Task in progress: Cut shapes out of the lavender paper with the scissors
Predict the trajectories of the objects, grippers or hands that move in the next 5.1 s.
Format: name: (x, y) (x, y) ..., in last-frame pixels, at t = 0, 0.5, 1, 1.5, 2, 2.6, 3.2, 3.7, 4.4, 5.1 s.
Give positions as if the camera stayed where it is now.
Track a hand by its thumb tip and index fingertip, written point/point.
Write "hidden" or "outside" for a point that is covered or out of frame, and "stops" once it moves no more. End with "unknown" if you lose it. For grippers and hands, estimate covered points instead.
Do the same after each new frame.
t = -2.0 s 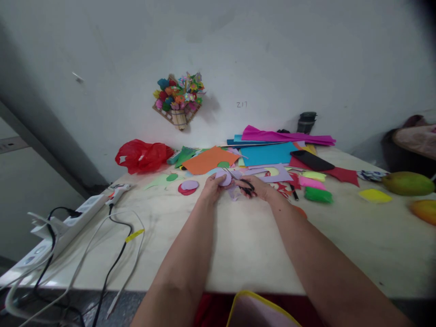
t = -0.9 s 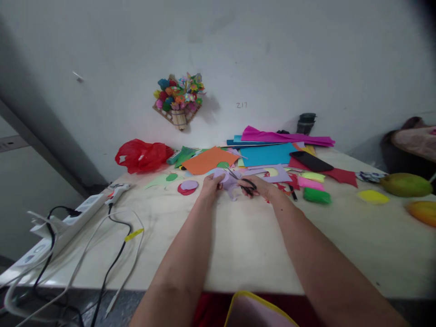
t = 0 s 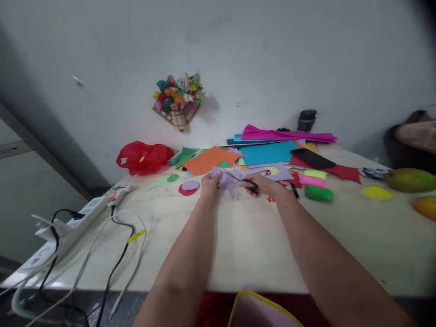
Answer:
right hand: (235, 185)/(245, 188) (234, 186)/(244, 188) (231, 184)/(243, 188) (231, 184)/(242, 187) (231, 184)/(241, 187) (230, 184)/(240, 187) (232, 184)/(238, 185) (236, 183)/(237, 182) stops

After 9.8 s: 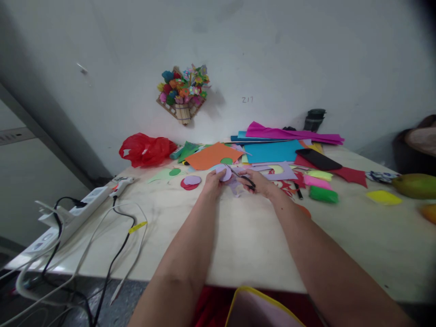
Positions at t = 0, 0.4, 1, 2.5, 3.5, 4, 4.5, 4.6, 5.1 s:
round lavender paper piece: (223, 173) (223, 173) (221, 172) (222, 173) (223, 173) (222, 173) (222, 172) (223, 173) (233, 176)
left hand: (228, 169)/(226, 168) (227, 169)/(225, 168) (226, 169)/(225, 168) (227, 169)/(224, 167) (229, 171)/(227, 170) (228, 170)/(225, 168) (228, 169)/(225, 170) (229, 169)/(226, 171) (241, 178)/(235, 177)

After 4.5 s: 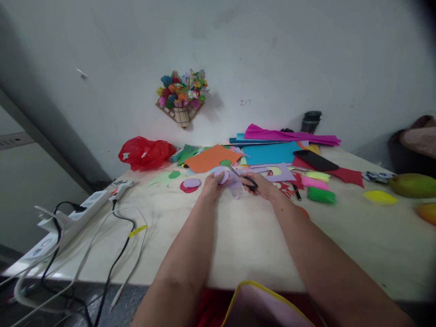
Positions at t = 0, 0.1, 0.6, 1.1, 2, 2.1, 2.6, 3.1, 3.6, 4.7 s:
black-handled scissors: (244, 179) (245, 177) (245, 175) (244, 170) (242, 180) stops
round lavender paper piece: (221, 174) (223, 175) (232, 178) (229, 174) (225, 173) stops
left hand: (227, 171)/(224, 172) (229, 172)/(225, 173) (240, 180)/(234, 179) (235, 173)/(233, 173) (230, 172)/(227, 170) (230, 172)/(227, 170) (230, 172)/(227, 170) (230, 172)/(227, 170) (228, 172)/(226, 169) (226, 170)/(224, 169)
right hand: (237, 179)/(240, 181) (237, 179)/(242, 180) (236, 181)/(239, 172) (234, 174)/(241, 170) (234, 182)/(241, 184) stops

